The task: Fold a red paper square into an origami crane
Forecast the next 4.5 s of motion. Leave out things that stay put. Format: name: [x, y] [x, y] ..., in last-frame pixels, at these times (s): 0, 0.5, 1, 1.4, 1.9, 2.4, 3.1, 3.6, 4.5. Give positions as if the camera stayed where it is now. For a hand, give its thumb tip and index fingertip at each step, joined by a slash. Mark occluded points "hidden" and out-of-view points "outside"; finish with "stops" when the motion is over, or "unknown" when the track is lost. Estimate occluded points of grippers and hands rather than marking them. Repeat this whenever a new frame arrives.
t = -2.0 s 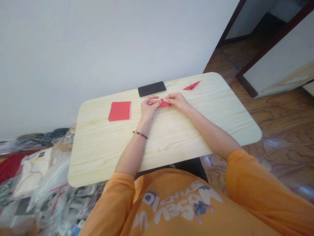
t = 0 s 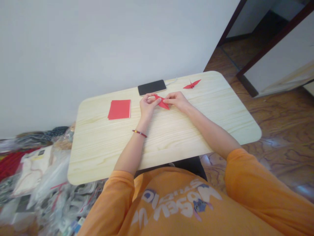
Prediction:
left hand: [162, 98]/[156, 95] [163, 99]/[158, 95] [156, 95]/[151, 93] [156, 94]/[153, 95] [162, 99]/[156, 94] [163, 99]/[156, 95] [164, 98]/[159, 93] [163, 99]/[161, 98] [163, 98]/[162, 99]
right hand: [161, 101]/[164, 102] [162, 102]/[164, 103] [163, 99]/[166, 100] [162, 99]/[165, 96] [163, 97]/[161, 95] [161, 98]/[159, 96] [163, 97]/[162, 97] [163, 98]/[162, 99] [162, 97]/[164, 96]

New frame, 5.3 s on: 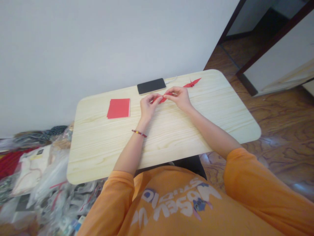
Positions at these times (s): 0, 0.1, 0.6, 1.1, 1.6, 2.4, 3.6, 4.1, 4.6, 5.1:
left hand: [163, 96]/[161, 97] [163, 96]/[162, 97] [163, 96]/[162, 97] [162, 95]/[160, 97] [162, 96]/[161, 96] [164, 96]/[161, 96] [162, 97]/[159, 97] [161, 98]/[160, 98] [162, 100]/[160, 100] [156, 102]/[154, 102]
right hand: [162, 96]/[166, 95] [162, 96]/[166, 95] [163, 96]/[165, 95] [166, 90]/[164, 93] [163, 96]/[163, 95] [162, 95]/[165, 94] [162, 96]/[164, 95] [163, 97]/[165, 96] [161, 99]/[164, 98] [164, 97]/[166, 96]

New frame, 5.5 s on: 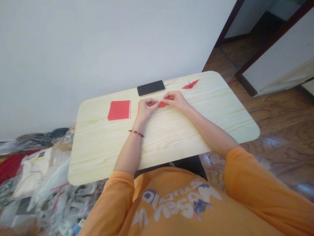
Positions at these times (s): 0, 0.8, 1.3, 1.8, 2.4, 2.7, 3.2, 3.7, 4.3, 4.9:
partly folded red origami paper: [162, 104] [160, 95] [159, 99] stops
left hand: [161, 103]/[159, 104] [159, 98]/[158, 99] [161, 99]/[158, 98] [162, 98]/[160, 98] [160, 97]/[160, 98] stops

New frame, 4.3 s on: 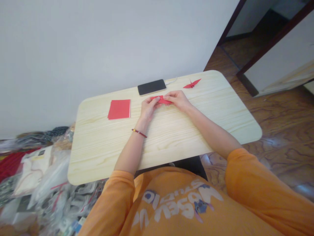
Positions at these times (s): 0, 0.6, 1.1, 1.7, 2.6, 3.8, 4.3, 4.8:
left hand: [161, 96]/[160, 97] [161, 96]/[160, 97] [160, 95]/[160, 97] [162, 98]/[157, 93] [156, 96]/[155, 94] [154, 94]/[156, 94] [159, 98]/[155, 94] [161, 98]/[155, 95]

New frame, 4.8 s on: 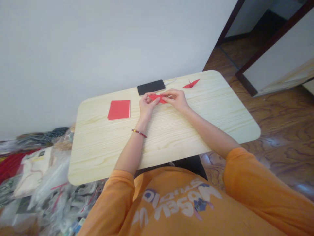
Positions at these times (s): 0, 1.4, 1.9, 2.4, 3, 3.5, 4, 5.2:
left hand: [161, 98]/[155, 95] [162, 99]/[161, 97] [161, 99]/[160, 98] [161, 99]/[160, 98] [160, 99]/[160, 98] [161, 99]/[158, 95] [161, 99]/[156, 95] [162, 100]/[160, 100]
right hand: [161, 98]/[160, 95] [162, 98]/[162, 93] [161, 98]/[163, 97] [162, 97]/[166, 97] [162, 98]/[166, 97] [162, 97]/[163, 97] [161, 98]/[161, 98] [162, 99]/[161, 101]

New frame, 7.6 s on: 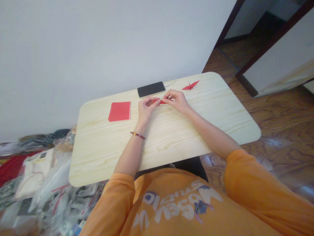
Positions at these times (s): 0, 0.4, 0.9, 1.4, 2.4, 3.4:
partly folded red origami paper: [161, 102] [161, 100] [158, 99] [160, 102] [158, 100] [152, 98]
left hand: [161, 100]/[158, 99] [159, 99]/[156, 99] [156, 97]/[152, 98] [160, 101]/[159, 102] [162, 100]/[159, 100] [154, 97]/[151, 98]
right hand: [162, 100]/[164, 101] [164, 98]/[166, 99] [166, 96]/[168, 96] [163, 100]/[164, 100] [162, 99]/[163, 99] [164, 98]/[160, 88]

